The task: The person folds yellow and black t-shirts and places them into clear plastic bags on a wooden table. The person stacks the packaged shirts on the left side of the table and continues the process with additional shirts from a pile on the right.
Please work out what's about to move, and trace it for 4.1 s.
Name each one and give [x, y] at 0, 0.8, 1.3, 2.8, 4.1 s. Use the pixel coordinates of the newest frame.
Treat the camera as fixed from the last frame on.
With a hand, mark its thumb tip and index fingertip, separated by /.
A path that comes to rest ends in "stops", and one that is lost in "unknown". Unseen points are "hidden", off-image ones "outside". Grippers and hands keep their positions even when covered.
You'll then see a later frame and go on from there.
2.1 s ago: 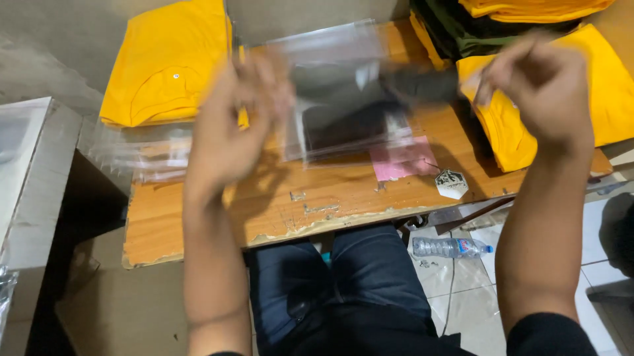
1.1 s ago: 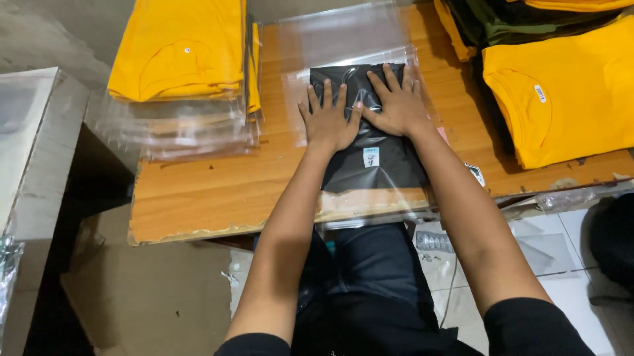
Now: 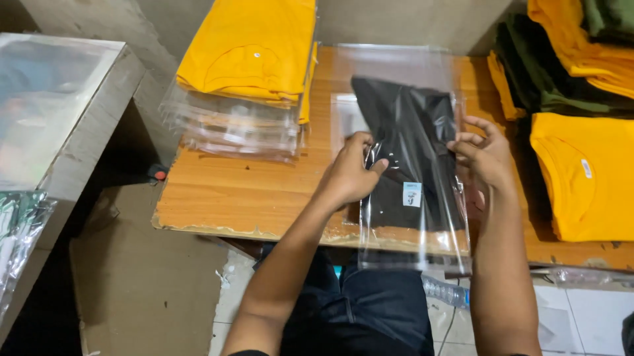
black t-shirt in clear plastic bag: [409, 163] [254, 59] [235, 66] [234, 38] [234, 38]
folded yellow t-shirt: [599, 176] [599, 176] [599, 176] [599, 176] [571, 193]
left hand: [383, 165]/[370, 143] [210, 36]/[197, 23] [304, 6]/outside outside [494, 177]/[503, 170]
right hand: [450, 146]/[468, 119] [319, 29]/[330, 23] [345, 154]/[349, 147] outside outside

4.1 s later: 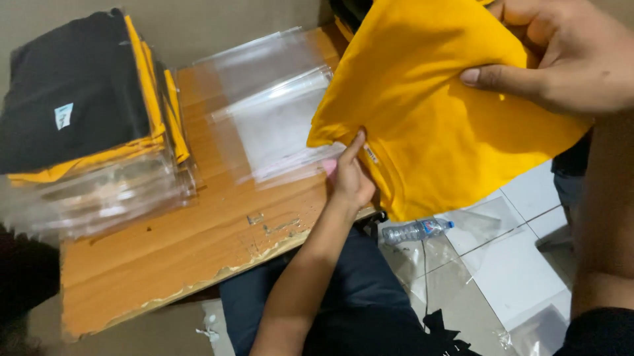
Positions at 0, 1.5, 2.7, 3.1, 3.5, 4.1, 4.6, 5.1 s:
folded yellow t-shirt: [436, 114] [324, 159] [322, 199] [318, 191] [346, 188] [386, 173] stops
left hand: [364, 132]/[373, 121] [292, 184]/[288, 178] [247, 144]/[271, 142] [271, 129]/[271, 129] [319, 122]/[303, 124] [269, 172]/[275, 152] [260, 149]/[266, 151] [264, 159]/[251, 131]
right hand: [468, 80]/[466, 48] [365, 173]/[371, 163] [380, 228]/[356, 178] [360, 235]/[347, 176] [336, 184]/[338, 124] [392, 163]/[379, 125] stops

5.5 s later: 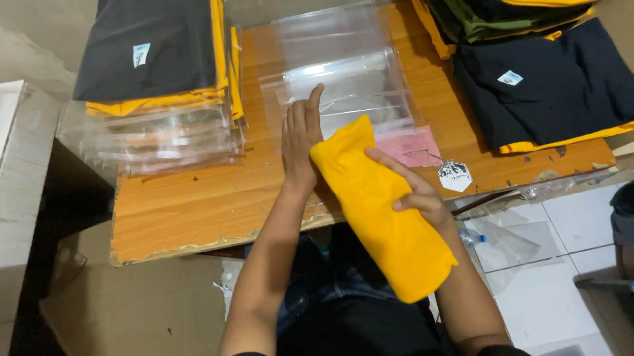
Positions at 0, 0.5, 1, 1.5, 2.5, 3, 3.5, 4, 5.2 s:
folded yellow t-shirt: [381, 208] [387, 183] [375, 179] [365, 178] [378, 147] [387, 142] [385, 135] [377, 140] [367, 149]
clear plastic bag: [347, 99] [349, 81] [356, 76] [359, 82] [405, 111] [411, 142] [408, 129] [378, 123] [355, 126]
left hand: [324, 136]/[316, 90] [333, 118]/[342, 99] [320, 108]/[306, 82] [339, 126]/[280, 106] [391, 196]/[315, 137] [327, 163]/[331, 154] [335, 127]/[312, 112] [325, 110]/[307, 94] [302, 129]/[291, 122]
right hand: [400, 212]/[374, 150] [392, 180]/[376, 123] [386, 171]/[378, 115] [375, 168]/[371, 114] [393, 138]/[397, 89] [398, 133]/[398, 78] [391, 136]/[398, 74] [366, 129]/[358, 86] [333, 145]/[331, 129]

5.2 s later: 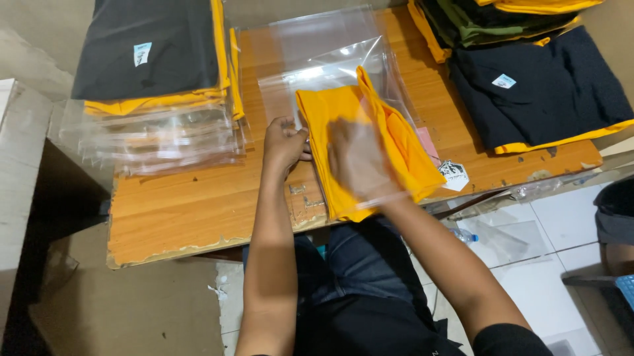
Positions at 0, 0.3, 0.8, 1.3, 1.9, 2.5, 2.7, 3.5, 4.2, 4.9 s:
folded yellow t-shirt: [367, 148] [365, 144] [363, 144] [364, 139] [375, 137] [369, 136] [367, 137] [374, 140] [377, 141] [374, 146]
left hand: [304, 128]/[292, 121] [311, 111]/[302, 117] [320, 119]/[299, 115] [321, 120]/[294, 109] [329, 121]/[299, 104] [317, 125]/[291, 107] [302, 114]/[284, 109] [343, 126]/[329, 104] [358, 121]/[339, 92] [341, 76]/[334, 51]
right hand: [333, 145]/[331, 128] [320, 135]/[336, 104] [324, 133]/[335, 103] [320, 120]/[345, 95] [324, 103]/[358, 78] [322, 134]/[319, 105] [319, 137]/[313, 110] [354, 160]/[388, 131] [352, 161]/[399, 129] [407, 77]/[411, 52]

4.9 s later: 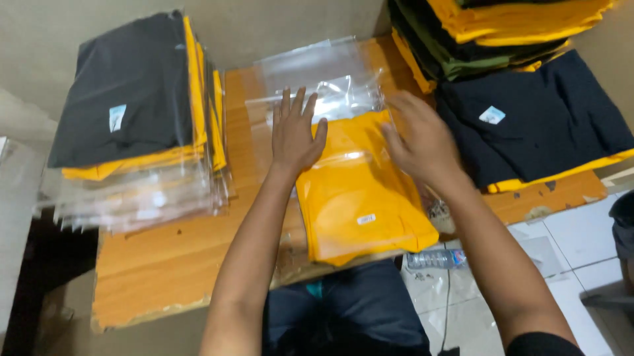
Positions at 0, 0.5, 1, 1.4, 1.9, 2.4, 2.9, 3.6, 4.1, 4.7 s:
folded yellow t-shirt: [363, 188] [358, 186] [339, 170] [344, 176] [348, 199] [345, 215] [340, 218] [364, 120] [369, 59] [367, 3]
clear plastic bag: [354, 166] [350, 165] [336, 154] [339, 160] [342, 182] [340, 197] [336, 197] [360, 128] [360, 71] [359, 21]
left hand: [323, 120]/[315, 94] [327, 119]/[297, 97] [345, 195]/[325, 154] [336, 202]/[323, 165] [308, 292]/[305, 250] [289, 287]/[297, 275] [284, 286]/[293, 276] [238, 115]/[227, 99] [207, 54]/[194, 37] outside
right hand: [387, 126]/[389, 100] [339, 110]/[353, 82] [372, 194]/[374, 156] [376, 203]/[378, 168] [433, 267]/[415, 231] [417, 268]/[420, 249] [413, 265]/[415, 247] [509, 101]/[517, 89] [539, 43]/[546, 34] outside

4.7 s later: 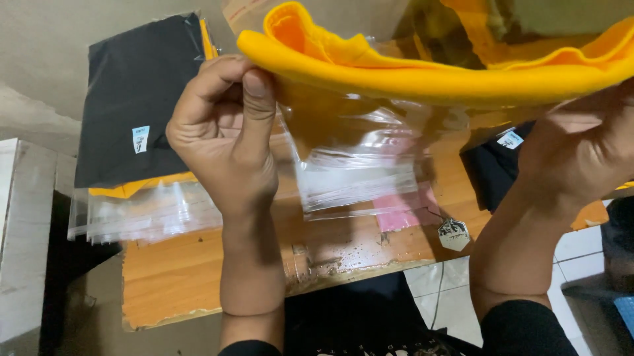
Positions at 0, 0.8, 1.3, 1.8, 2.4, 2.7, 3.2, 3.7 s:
folded yellow t-shirt: [426, 89] [432, 124] [410, 143] [376, 81] [362, 174] [363, 176] [355, 171] [141, 97]
clear plastic bag: [416, 104] [427, 114] [410, 128] [377, 75] [365, 187] [367, 194] [358, 193] [146, 120]
left hand: [260, 79]/[249, 66] [260, 94]/[255, 95] [248, 74]/[247, 72] outside/[258, 0] [311, 274]/[321, 257] [319, 230]/[300, 210] [307, 199]/[300, 175] [81, 167]/[70, 137]
right hand: [629, 87]/[618, 46] [599, 95]/[620, 83] outside/[578, 75] outside/[593, 33] [446, 249]/[442, 244] [435, 210]/[434, 199] [410, 191]/[410, 183] [198, 130]/[208, 125]

